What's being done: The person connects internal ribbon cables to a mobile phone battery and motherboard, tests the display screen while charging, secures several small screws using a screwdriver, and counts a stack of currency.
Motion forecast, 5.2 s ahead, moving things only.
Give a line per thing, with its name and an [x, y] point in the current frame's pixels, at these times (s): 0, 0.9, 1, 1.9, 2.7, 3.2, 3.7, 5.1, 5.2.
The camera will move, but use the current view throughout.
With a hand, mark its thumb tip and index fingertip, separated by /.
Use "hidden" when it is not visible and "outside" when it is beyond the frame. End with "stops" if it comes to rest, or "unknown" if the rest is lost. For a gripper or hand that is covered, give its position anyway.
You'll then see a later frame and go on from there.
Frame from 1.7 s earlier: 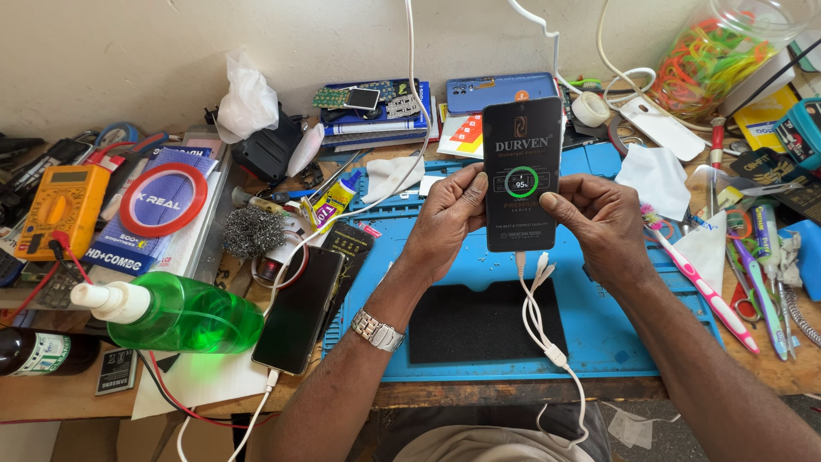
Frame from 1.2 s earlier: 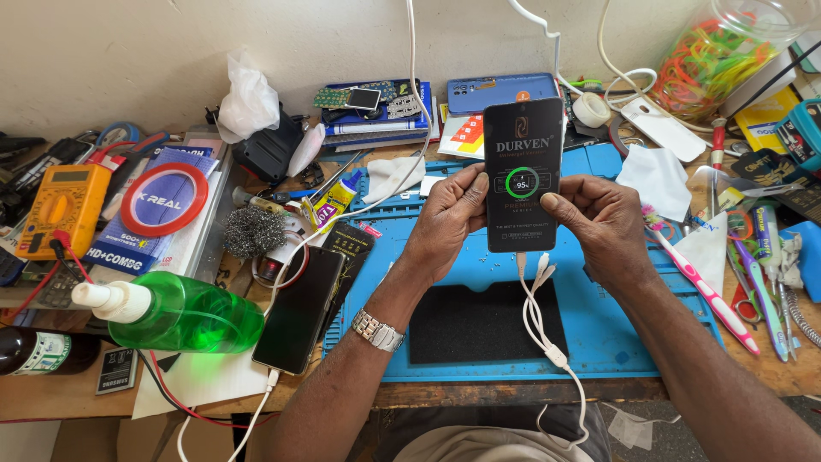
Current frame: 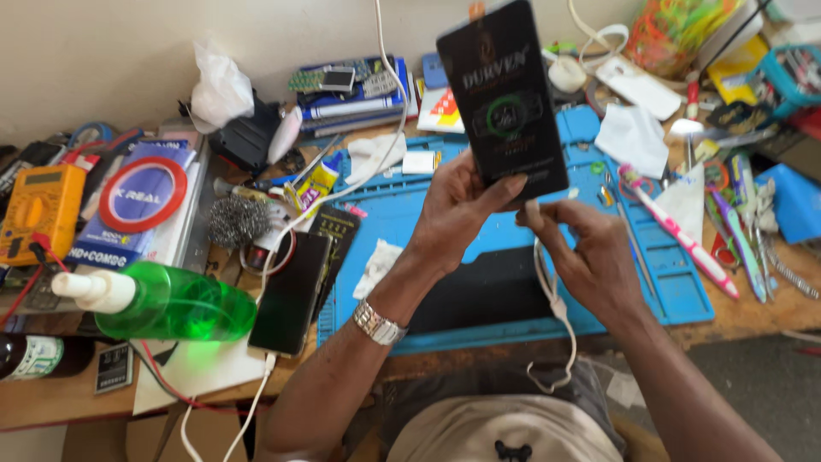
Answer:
smartphone with exposed battery: [503, 105] [632, 323] [619, 318] [480, 284] stops
left hand: [521, 180]/[523, 167] [570, 358]/[584, 328] [562, 347]/[573, 314] [442, 316]/[438, 274] [451, 319]/[428, 262] [454, 317]/[428, 258] [452, 307]/[419, 248] [449, 318]/[424, 259] [451, 316]/[424, 259]
right hand: [535, 220]/[532, 223] [626, 365]/[656, 317] [607, 336]/[629, 309] [513, 321]/[475, 293] [604, 130]/[601, 120] [557, 108]/[547, 101] [539, 158]/[530, 146] [720, 142]/[717, 132] [692, 130]/[698, 123]

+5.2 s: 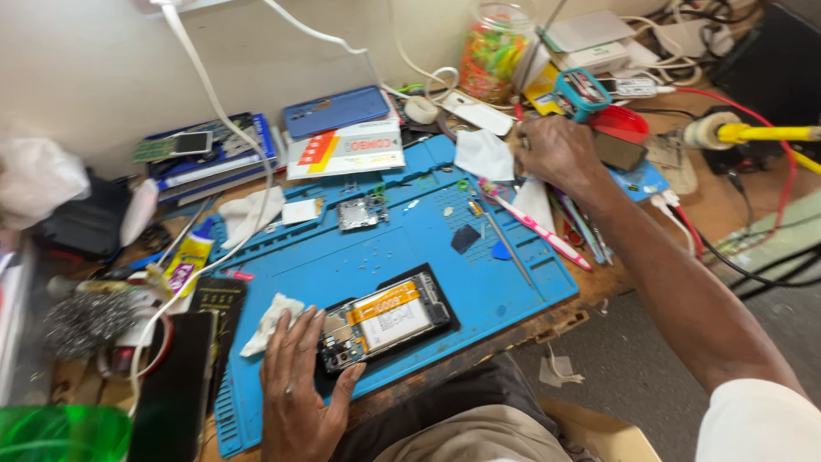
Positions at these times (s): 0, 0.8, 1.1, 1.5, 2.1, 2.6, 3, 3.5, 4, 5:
black and silver precision screwdriver: hidden [499, 167] [473, 173] [425, 186] [425, 201] [479, 248] [467, 254] [462, 257] [431, 271] [416, 265]
left hand: [358, 368]/[316, 317] [357, 367]/[315, 317] [357, 367]/[314, 315] [360, 361]/[316, 310] [365, 365]/[323, 312] [439, 375]/[417, 306] [441, 375]/[424, 311] unknown
right hand: [519, 146]/[522, 140] [511, 136]/[505, 117] [494, 162]/[515, 163] [423, 194]/[432, 148] [419, 210]/[437, 162] [464, 255]/[508, 208] [453, 267]/[491, 222] [452, 271]/[484, 227] [427, 289]/[428, 244] [414, 282]/[407, 240]

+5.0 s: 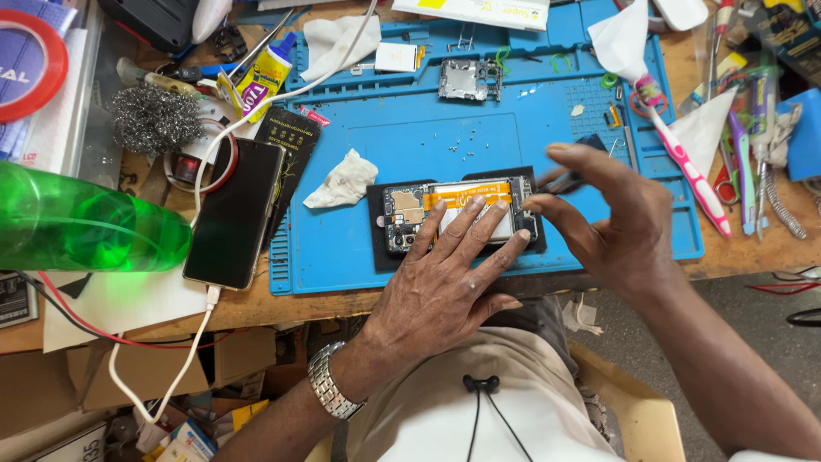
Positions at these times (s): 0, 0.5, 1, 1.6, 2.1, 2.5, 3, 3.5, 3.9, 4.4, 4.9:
black and silver precision screwdriver: [557, 181] [549, 188] [561, 189] [558, 189] [550, 116] [541, 112] [551, 110] [636, 188] [623, 191] [622, 191] [587, 204]
right hand: [534, 200]/[561, 144] [533, 210]/[542, 156] [536, 210]/[565, 149] [526, 204]/[558, 136] [528, 132]/[577, 71] [520, 125]/[564, 63] [524, 124]/[574, 53] [607, 189]/[703, 151] [596, 194]/[684, 155] [596, 195]/[682, 156] [560, 211]/[611, 167]

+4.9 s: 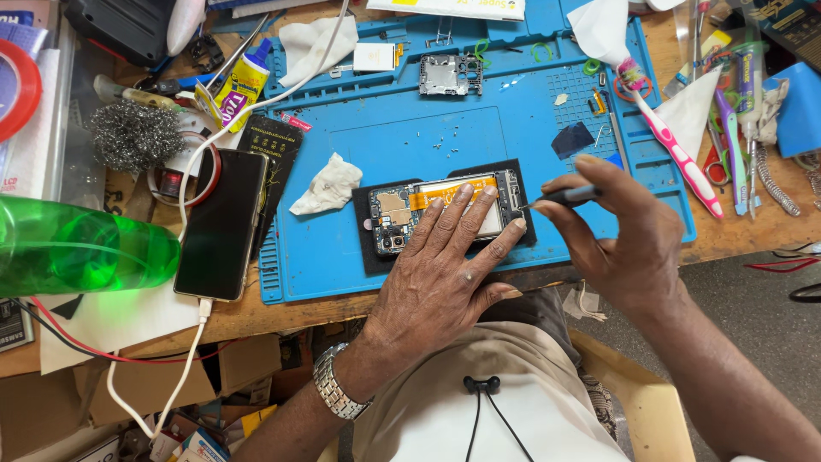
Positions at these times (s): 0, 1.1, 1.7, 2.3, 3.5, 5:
black and silver precision screwdriver: [567, 195] [555, 184] [563, 170] [568, 177] [516, 109] [595, 141]
right hand: [542, 204]/[587, 157] [546, 209]/[555, 151] [544, 200]/[572, 138] [527, 193]/[566, 122] [495, 124]/[532, 61] [563, 151]/[637, 96]

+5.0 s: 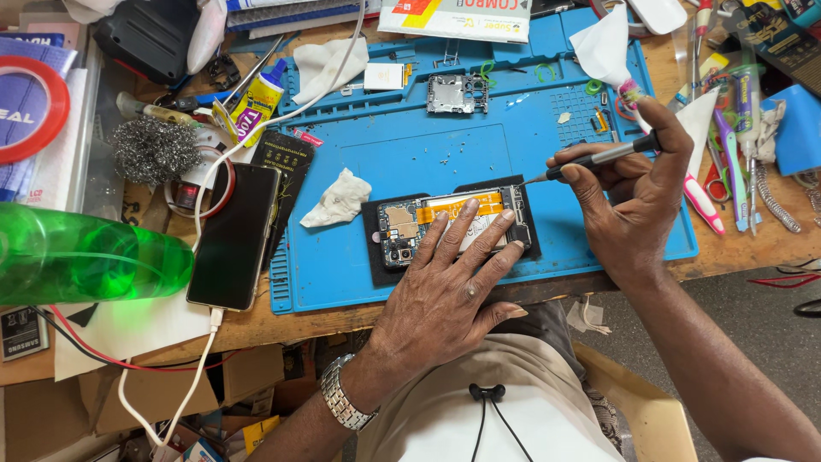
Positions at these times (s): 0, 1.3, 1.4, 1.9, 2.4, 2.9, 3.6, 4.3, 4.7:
black and silver precision screwdriver: [595, 159] [596, 165] [593, 165] [595, 164] [537, 159] [561, 147] [562, 147] [554, 151] [553, 147]
left hand: [526, 319]/[517, 246] [521, 263]/[500, 195] [522, 273]/[501, 197] [527, 289]/[510, 206] [530, 293]/[510, 208] [534, 297]/[508, 206] stops
right hand: [565, 168]/[635, 118] [563, 175]/[634, 126] [562, 174]/[633, 125] [564, 173]/[632, 128] [533, 179]/[523, 121] [536, 165]/[555, 104] [534, 155]/[573, 91] [527, 184]/[566, 106] [523, 167]/[557, 98]

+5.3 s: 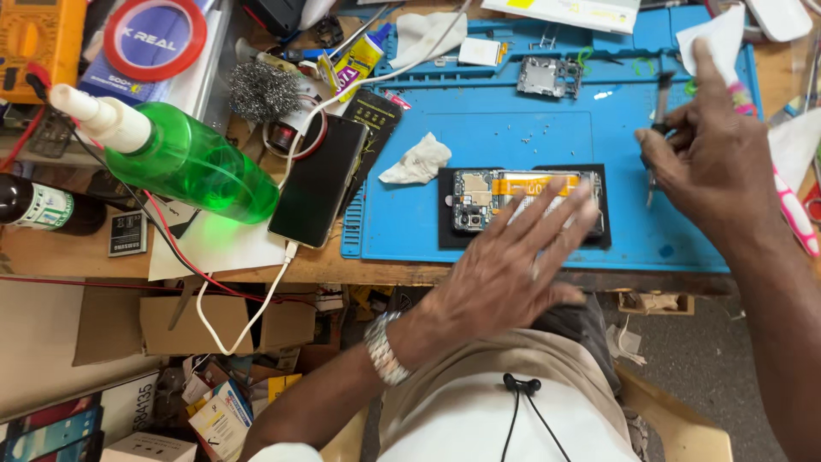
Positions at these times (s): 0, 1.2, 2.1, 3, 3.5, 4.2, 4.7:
black and silver precision screwdriver: [658, 128] [662, 163] [662, 163] [662, 163] hidden hidden hidden
stack of banknotes: hidden hidden hidden [581, 20] outside outside [584, 29]
left hand: [584, 300]/[589, 210] [509, 357]/[526, 322] [521, 416]/[553, 374] [571, 16]/outside [538, 9]/outside outside/[555, 2] [535, 2]/[556, 0]
right hand: [646, 135]/[713, 43] [624, 399]/[626, 387] [660, 429]/[655, 412] outside outside outside outside

